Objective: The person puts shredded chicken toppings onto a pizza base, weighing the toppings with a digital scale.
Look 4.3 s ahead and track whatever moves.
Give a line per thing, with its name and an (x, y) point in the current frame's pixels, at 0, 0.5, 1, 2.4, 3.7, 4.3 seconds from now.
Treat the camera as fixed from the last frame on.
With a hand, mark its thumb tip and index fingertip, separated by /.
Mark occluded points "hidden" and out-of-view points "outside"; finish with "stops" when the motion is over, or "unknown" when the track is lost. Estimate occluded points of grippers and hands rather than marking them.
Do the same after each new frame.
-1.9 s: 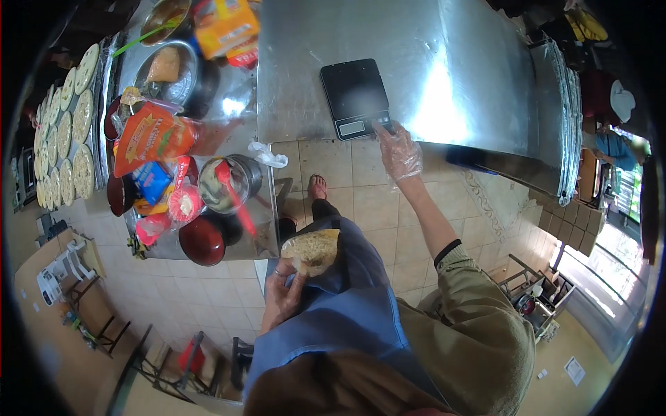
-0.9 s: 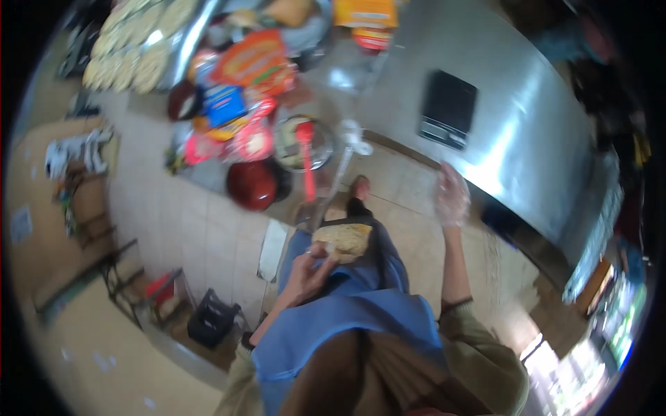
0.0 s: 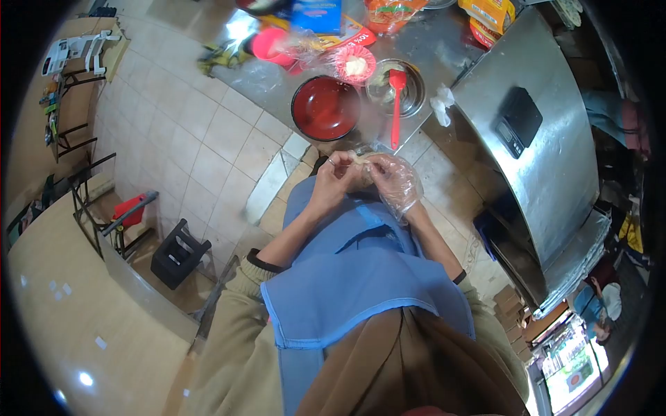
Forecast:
clear plastic bag of shredded chicken: (363, 174) (348, 172) (346, 174) (346, 171) (353, 175) (351, 177)
left hand: (358, 166)/(354, 160) (347, 164)/(344, 157) (344, 163)/(342, 153) (347, 154)/(341, 141) (354, 161)/(349, 151) (353, 172)/(352, 156)
right hand: (369, 168)/(369, 160) (358, 165)/(357, 154) (358, 164)/(356, 157) (357, 155)/(357, 152) (358, 164)/(358, 158) (357, 169)/(361, 158)

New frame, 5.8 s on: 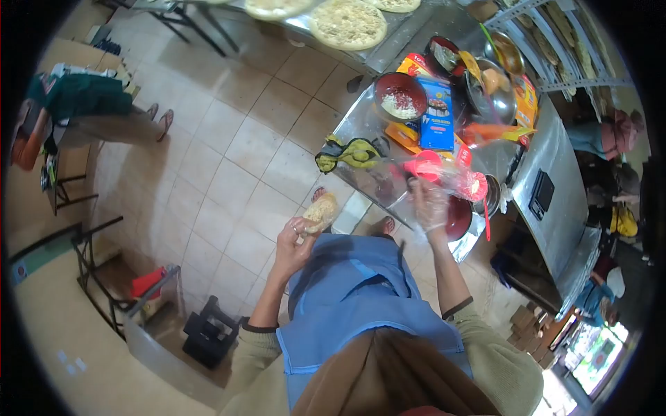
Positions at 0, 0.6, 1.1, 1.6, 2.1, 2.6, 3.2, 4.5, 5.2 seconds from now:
clear plastic bag of shredded chicken: (321, 212) (324, 185) (349, 165) (399, 187) (416, 193) (416, 190) (414, 193) (407, 207) (465, 292)
black-handled scissors: (355, 163) (353, 158) (361, 163) (407, 221) (416, 208) (410, 211) (411, 210) (414, 194) (414, 194)
left hand: (317, 232)/(316, 231) (314, 199)/(313, 197) (339, 183)/(337, 178) (384, 189)/(392, 185) (404, 191)/(411, 189) (404, 187)/(413, 184) (404, 188)/(411, 184) (414, 171)/(407, 178) (460, 272)/(456, 276)
right hand: (412, 184)/(412, 178) (365, 182)/(370, 168) (366, 181)/(374, 175) (412, 250)/(429, 234) (425, 231)/(445, 210) (421, 225)/(437, 208) (419, 226)/(434, 208) (414, 227)/(420, 214) (482, 264)/(478, 254)

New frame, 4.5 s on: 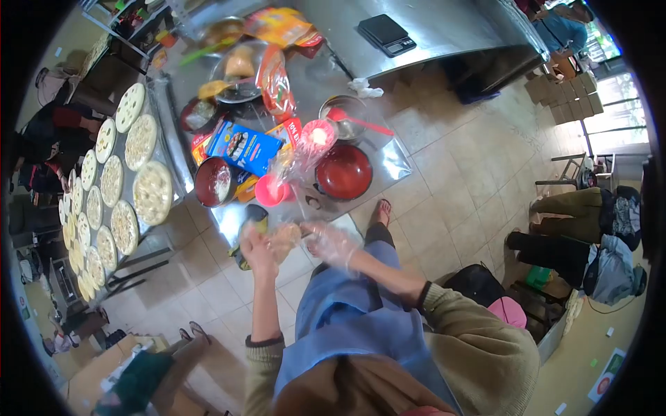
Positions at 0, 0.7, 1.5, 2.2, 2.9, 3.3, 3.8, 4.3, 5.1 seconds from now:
clear plastic bag of shredded chicken: (283, 240) (400, 220) (414, 191) (459, 91) (454, 87) (453, 90) (447, 96) (450, 95) (456, 91)
red bowl with black outside: (343, 172) (343, 172) (432, 64) (384, 18) stops
left hand: (250, 225)/(257, 230) (357, 230)/(363, 233) (395, 209)/(384, 210) (447, 100)/(452, 104) (439, 92)/(448, 97) (437, 95)/(447, 101) (434, 103)/(435, 105) (436, 100)/(435, 105) (442, 98)/(452, 103)
right hand: (310, 237)/(306, 221) (404, 164)/(395, 158) (447, 64)/(445, 70) (400, 16)/(396, 19) (439, 46)/(433, 43) (428, 58)/(412, 42) (421, 57)/(406, 40) stops

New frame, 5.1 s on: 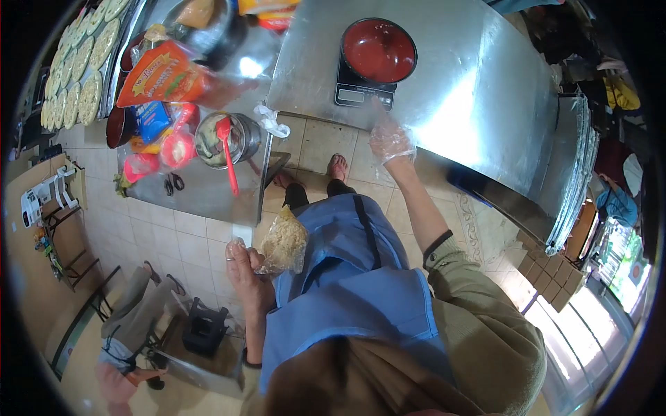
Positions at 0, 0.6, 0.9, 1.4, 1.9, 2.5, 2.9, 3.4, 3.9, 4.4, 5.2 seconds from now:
clear plastic bag of shredded chicken: (284, 241) (393, 187) (464, 162) (449, 145) (481, 137) (473, 86) (444, 68) (429, 60) (433, 65) stops
left hand: (234, 244)/(247, 254) (361, 165)/(367, 171) (466, 144)/(466, 149) (487, 159)/(484, 152) (486, 159)/(479, 112) (480, 94)/(454, 71) (446, 73)/(445, 69) (429, 63)/(434, 63) (433, 66)/(436, 63) (439, 65)/(436, 59) (439, 63)/(434, 57)
right hand: (375, 133)/(376, 99) (387, 226)/(405, 187) (421, 188)/(460, 173) (450, 159)/(472, 150) (501, 146)/(491, 134) (503, 39)/(476, 41) (434, 15)/(421, 18) (405, 20)/(395, 25) (410, 24)/(401, 30) (404, 18)/(394, 26) (416, 25)/(403, 27)

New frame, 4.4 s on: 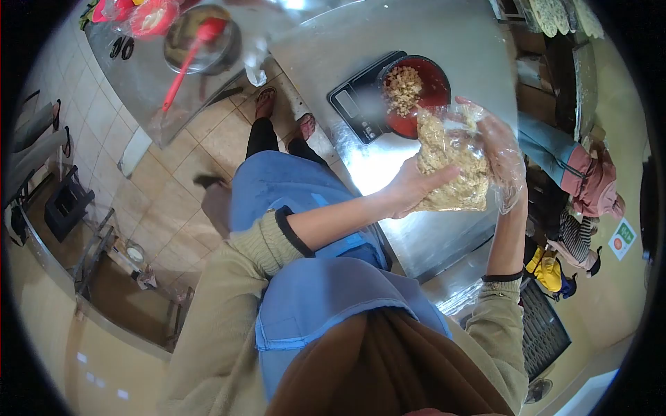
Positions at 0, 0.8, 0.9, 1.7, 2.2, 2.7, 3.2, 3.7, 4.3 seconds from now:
left hand: (456, 169)/(454, 155) (457, 168)/(454, 152) (461, 169)/(459, 154) (461, 165)/(456, 149) (461, 159)/(458, 144) (462, 157)/(459, 145) (462, 162)/(458, 149) (466, 173)/(457, 152) (461, 168)/(456, 148)
right hand: (479, 116)/(460, 104) (476, 125)/(463, 111) (478, 125)/(466, 111) (470, 134)/(465, 108) (484, 115)/(473, 111) (480, 109)/(474, 105) (483, 111)/(477, 108) (490, 124)/(483, 117) (483, 113)/(476, 108)

